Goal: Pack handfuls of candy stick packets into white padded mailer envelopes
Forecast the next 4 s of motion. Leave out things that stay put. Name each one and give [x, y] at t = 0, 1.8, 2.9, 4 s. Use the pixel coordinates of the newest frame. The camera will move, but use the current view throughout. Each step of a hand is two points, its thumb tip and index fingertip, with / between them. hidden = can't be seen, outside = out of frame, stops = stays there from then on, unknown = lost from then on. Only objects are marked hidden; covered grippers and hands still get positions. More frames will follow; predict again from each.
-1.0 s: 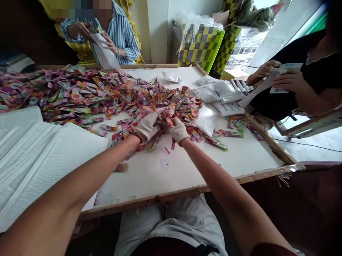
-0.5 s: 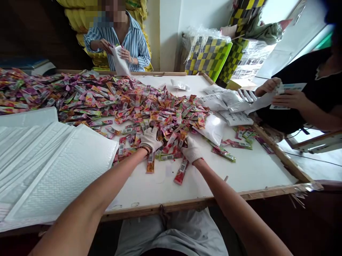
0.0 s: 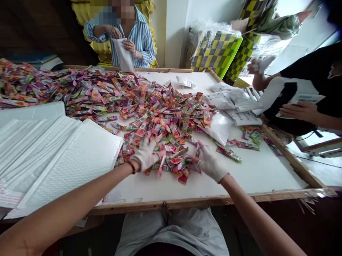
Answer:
handful of candy stick packets: [175, 158] [185, 169] [187, 179] [176, 157]
left hand: [160, 150]/[155, 135] [168, 168]/[170, 155] [176, 155]/[177, 151] [136, 151]/[137, 149]
right hand: [192, 156]/[195, 144] [194, 165]/[190, 155] [198, 178]/[190, 175] [179, 158]/[179, 158]

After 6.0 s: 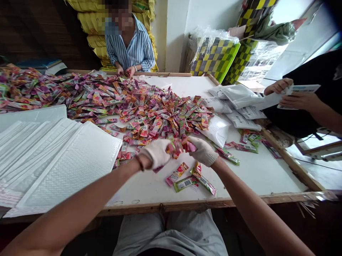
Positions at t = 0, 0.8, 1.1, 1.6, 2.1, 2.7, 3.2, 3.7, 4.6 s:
white padded mailer envelope: [75, 167] [75, 167] [75, 167] [75, 167] [75, 167] [75, 167] [75, 167] [75, 167] [143, 159]
handful of candy stick packets: [184, 146] [169, 145] [153, 149] [165, 155] [146, 141] [141, 165] [147, 168] [158, 167] [168, 177]
left hand: [174, 152]/[172, 151] [182, 183]/[177, 179] [157, 176]/[157, 175] [147, 183]/[147, 178] [144, 189]/[146, 185] [142, 191]/[143, 187] unknown
right hand: [190, 152]/[185, 147] [170, 152]/[170, 148] [156, 156]/[157, 151] [168, 159]/[164, 155] [146, 148]/[145, 142] [145, 168]/[144, 160] [144, 176]/[144, 169] [155, 165]/[154, 160] [168, 183]/[168, 178]

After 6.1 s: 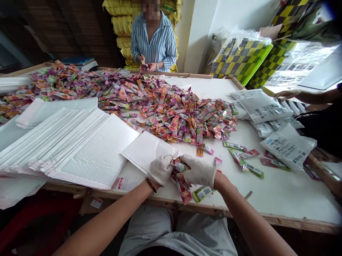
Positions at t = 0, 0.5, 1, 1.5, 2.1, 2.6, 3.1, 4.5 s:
white padded mailer envelope: [149, 154] [147, 153] [143, 153] [143, 154] [143, 149] [172, 143] [175, 135] [188, 184]
handful of candy stick packets: [181, 176] [181, 180] [182, 177] [182, 175] [187, 155] [193, 125] [192, 102] hidden
left hand: [172, 160]/[172, 161] [173, 158]/[173, 161] [171, 160]/[171, 164] [171, 160]/[170, 166] [174, 144]/[172, 149] [175, 122]/[166, 132] [176, 111]/[165, 120] [200, 218]/[201, 222]
right hand: [178, 168]/[179, 160] [176, 168]/[178, 161] [182, 184]/[185, 158] [189, 190]/[187, 193] [194, 167]/[192, 166] [197, 133]/[200, 137] [210, 119]/[216, 120] [187, 212]/[189, 212]

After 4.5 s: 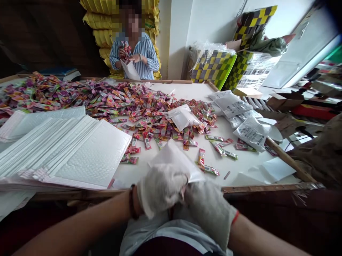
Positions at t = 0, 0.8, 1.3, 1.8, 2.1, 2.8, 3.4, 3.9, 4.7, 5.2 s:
white padded mailer envelope: [174, 165] [163, 177] [157, 185] [160, 192] [158, 191] [156, 179] [175, 135] [209, 107] stops
handful of candy stick packets: hidden hidden hidden hidden hidden hidden hidden [172, 144] [175, 154] [171, 152]

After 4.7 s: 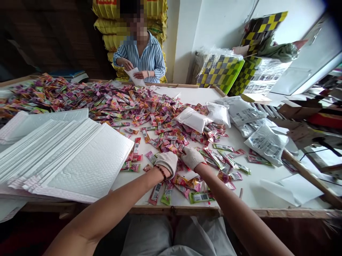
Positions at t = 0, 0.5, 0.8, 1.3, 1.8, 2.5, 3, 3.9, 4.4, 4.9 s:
handful of candy stick packets: [181, 165] [176, 162] [181, 162] [181, 166] [189, 179] [185, 178] [184, 178] [180, 179] [166, 167] [153, 160]
small bunch of candy stick packets: hidden hidden hidden hidden [174, 165] [147, 162] [142, 163] [151, 186] [159, 191] [133, 165]
left hand: [176, 165]/[175, 162] [171, 152]/[166, 151] [175, 149]/[174, 148] [175, 157]/[173, 154] [175, 171]/[173, 163] [157, 161]/[151, 161] [155, 167]/[148, 168] [149, 183]/[148, 184] [162, 184]/[161, 185] [126, 165]/[127, 165]
right hand: [181, 153]/[183, 154] [182, 153]/[185, 152] [187, 154]/[186, 153] [182, 161]/[186, 159] [200, 179]/[191, 165] [189, 184]/[188, 178] [186, 183]/[188, 178] [185, 184]/[185, 183] [168, 172]/[168, 167] [153, 163]/[156, 156]

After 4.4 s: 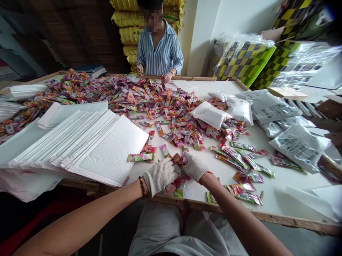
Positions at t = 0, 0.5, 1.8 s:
handful of candy stick packets: [180, 161] [166, 153] [197, 146]
small bunch of candy stick packets: [172, 182] [147, 156] [162, 147]
left hand: [175, 177]/[174, 177] [141, 155]/[142, 155] [163, 152]/[167, 146]
right hand: [182, 166]/[182, 160] [167, 156]/[169, 149] [202, 151]/[198, 145]

